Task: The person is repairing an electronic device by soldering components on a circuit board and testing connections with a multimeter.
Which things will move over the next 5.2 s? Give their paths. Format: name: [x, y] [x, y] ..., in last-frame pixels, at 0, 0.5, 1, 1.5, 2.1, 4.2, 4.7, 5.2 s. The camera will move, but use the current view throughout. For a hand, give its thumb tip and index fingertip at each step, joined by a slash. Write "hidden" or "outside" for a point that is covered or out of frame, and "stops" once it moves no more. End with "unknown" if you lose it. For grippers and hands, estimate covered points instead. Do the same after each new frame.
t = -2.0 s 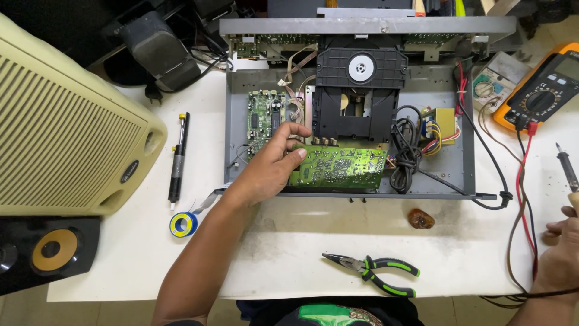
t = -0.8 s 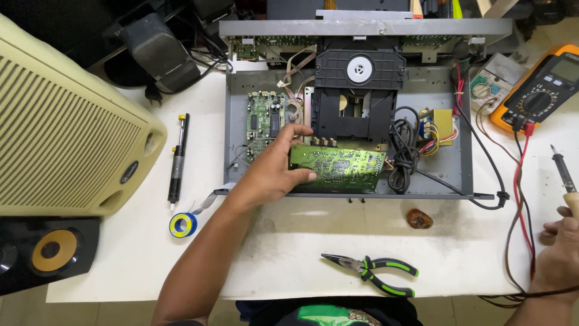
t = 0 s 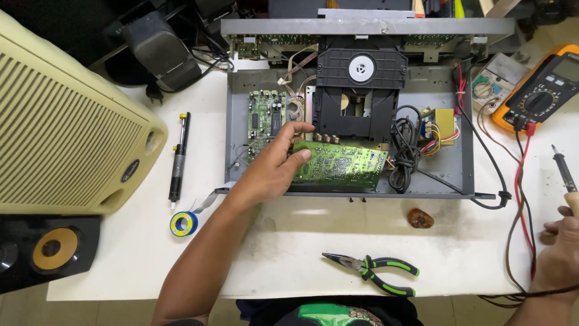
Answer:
soldering iron with wooden handle: [571, 190] [568, 190] [572, 191] [573, 191] [575, 193] outside outside outside
left hand: [307, 152]/[312, 131] [310, 161]/[311, 130] [310, 172]/[316, 130] [309, 170]/[316, 135] [315, 172]/[315, 139] [311, 159]/[301, 139] [309, 156]/[302, 139] [319, 246]/[333, 235]
right hand: [568, 218]/[560, 206] [568, 217]/[558, 208] [568, 219]/[556, 211] [571, 217]/[568, 200] [574, 218]/[568, 197] [574, 253]/outside [532, 243]/[554, 228] [393, 279]/[400, 259]

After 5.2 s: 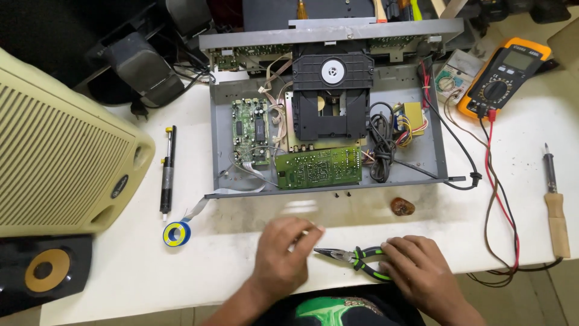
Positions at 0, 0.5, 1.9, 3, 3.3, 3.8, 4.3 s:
brown test lead with red and black alligator clips: [489, 212] [489, 212] [475, 225] [373, 231] [380, 214] [404, 257] [372, 239]
green and black needle-nose pliers: [356, 258] [353, 258] [338, 246] hidden hidden [339, 245] [339, 245]
left hand: [305, 239]/[317, 226] [322, 247]/[331, 232] [330, 247]/[331, 227] [383, 275]/[383, 267] [377, 267]/[396, 256] [342, 209]/[315, 192] [332, 161]/[337, 160]
right hand: [380, 266]/[384, 246] [488, 188]/[508, 167] [520, 284]/[492, 246] [392, 235]/[356, 230] [384, 210]/[371, 222] [396, 188]/[388, 177] [372, 179]/[351, 166]

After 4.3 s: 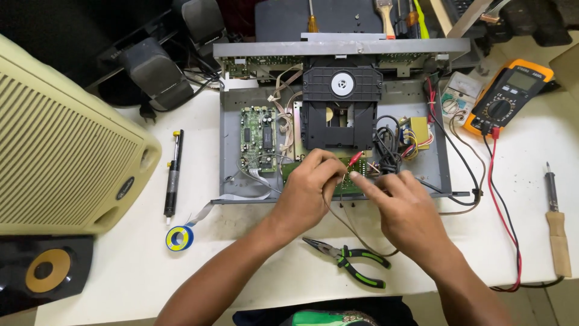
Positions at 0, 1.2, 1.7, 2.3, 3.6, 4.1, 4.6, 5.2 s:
brown test lead with red and black alligator clips: [380, 253] [401, 238] [391, 243] stops
left hand: [340, 173]/[346, 173] [344, 165]/[346, 165] [330, 170]/[331, 172] [327, 168]/[329, 173] [327, 168]/[331, 172] [328, 167]/[336, 168] [330, 165]/[339, 167] [329, 167]/[341, 168]
right hand: [379, 192]/[358, 178] [387, 169]/[389, 166] [365, 175]/[361, 173] [362, 172]/[352, 166] [361, 172]/[352, 168] [359, 174]/[351, 168] [361, 170]/[357, 164] [359, 173]/[354, 169]

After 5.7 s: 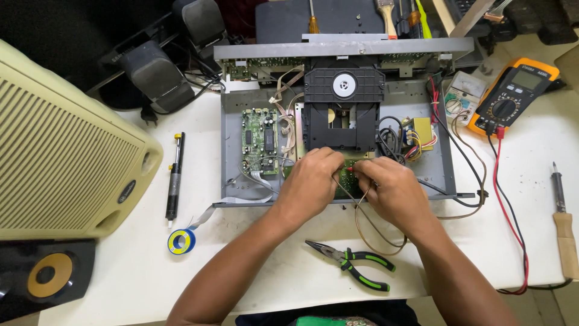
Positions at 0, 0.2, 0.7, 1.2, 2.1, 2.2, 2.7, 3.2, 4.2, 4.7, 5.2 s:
left hand: [332, 168]/[343, 168] [332, 168]/[343, 168] [332, 168]/[341, 168] [338, 164]/[345, 163] [342, 163]/[353, 162] [342, 163]/[353, 162] [341, 163]/[352, 162] [342, 163]/[353, 163] [360, 160]/[363, 161] [379, 206]/[354, 211] [365, 172]/[349, 163]
right hand: [360, 174]/[355, 169] [360, 175]/[355, 170] [366, 170]/[364, 167] [374, 170]/[370, 168] [370, 171]/[366, 169] [370, 172]/[366, 170] [368, 171]/[365, 169] [367, 171]/[364, 168] [379, 167]/[375, 167] [389, 166]/[386, 166] [379, 164]/[375, 165]

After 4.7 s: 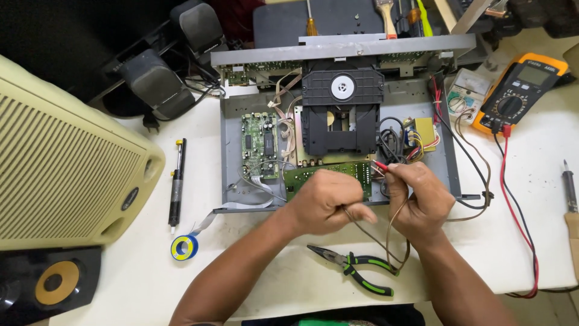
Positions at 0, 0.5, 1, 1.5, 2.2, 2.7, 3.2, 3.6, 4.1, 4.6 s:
left hand: [376, 213]/[351, 217] [361, 177]/[346, 168] [345, 167]/[352, 164] [343, 166]/[351, 168] [344, 166]/[347, 172] stops
right hand: [387, 170]/[384, 171] [378, 168]/[374, 169] [379, 173]/[374, 172] stops

